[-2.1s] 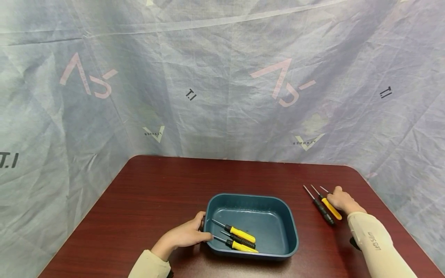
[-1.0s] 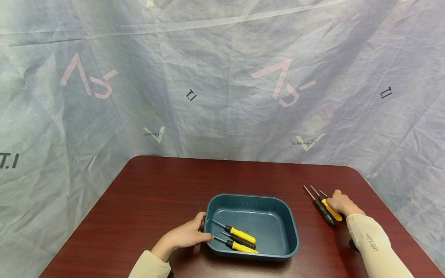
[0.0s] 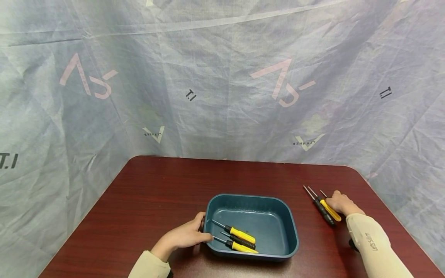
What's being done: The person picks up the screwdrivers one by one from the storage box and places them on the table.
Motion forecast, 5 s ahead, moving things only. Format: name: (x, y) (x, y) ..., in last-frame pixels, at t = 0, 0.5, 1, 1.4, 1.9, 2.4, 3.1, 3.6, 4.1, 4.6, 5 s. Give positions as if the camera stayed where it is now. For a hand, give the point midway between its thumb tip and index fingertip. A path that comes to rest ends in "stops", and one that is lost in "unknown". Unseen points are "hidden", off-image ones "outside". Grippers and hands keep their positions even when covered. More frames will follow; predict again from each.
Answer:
small black screwdriver: (328, 198) (330, 199) (334, 204) stops
right hand: (334, 203) (334, 202) (335, 196) (328, 190) (316, 183) (308, 179) (293, 179) (280, 183) (269, 186) (260, 190) (250, 196)

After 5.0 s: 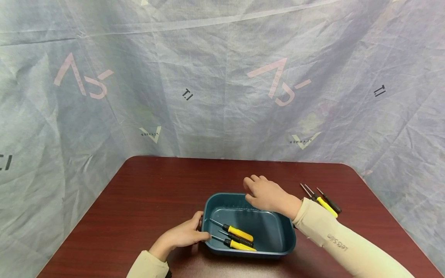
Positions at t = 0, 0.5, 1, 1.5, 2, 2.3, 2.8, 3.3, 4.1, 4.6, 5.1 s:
yellow-handled screwdriver: (234, 230) (234, 230) (234, 230) (234, 230) (234, 230) (234, 230) (234, 230) (233, 229) (233, 228) (233, 223) (233, 219)
right hand: (247, 195) (239, 202) (233, 210) (230, 220) (231, 229) (233, 232) (233, 232) (233, 232) (231, 231) (232, 226) (230, 219)

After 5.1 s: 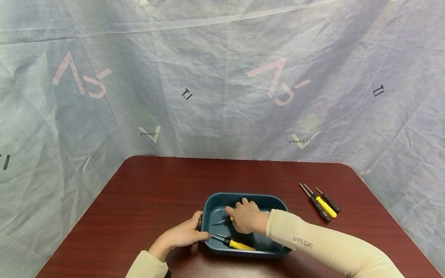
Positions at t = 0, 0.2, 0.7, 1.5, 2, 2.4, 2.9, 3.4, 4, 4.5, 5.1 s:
yellow-handled screwdriver: (232, 219) (232, 217) (232, 215) (233, 205) (236, 200) (239, 197) (245, 193) (253, 190) (260, 186) (269, 182) (282, 177)
right hand: (229, 219) (230, 218) (231, 215) (232, 205) (237, 201) (240, 199) (246, 194) (255, 191) (263, 188) (271, 184) (283, 180)

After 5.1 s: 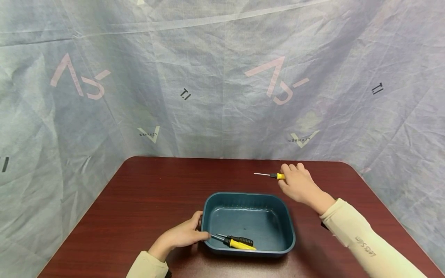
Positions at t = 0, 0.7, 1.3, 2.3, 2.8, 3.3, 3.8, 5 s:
yellow-handled screwdriver: (281, 176) (296, 174) (309, 173) (326, 179) (331, 185) (332, 189) (333, 192) hidden
right hand: (282, 179) (297, 176) (311, 176) (326, 179) (332, 186) (335, 189) (336, 192) unknown

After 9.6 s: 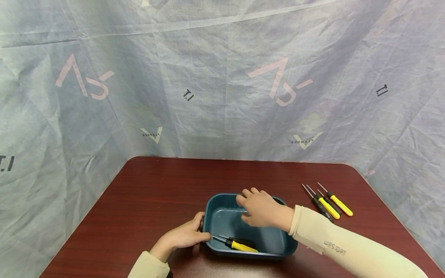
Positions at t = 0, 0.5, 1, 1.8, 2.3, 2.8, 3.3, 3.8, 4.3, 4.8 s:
small black screwdriver: (239, 240) (239, 240) (239, 240) (239, 240) (239, 240) (237, 239) (236, 239) (237, 236) (237, 230) (238, 223)
right hand: (242, 214) (237, 223) (238, 231) (240, 236) (238, 237) (239, 241) (238, 240) (239, 239) (237, 232) (236, 222)

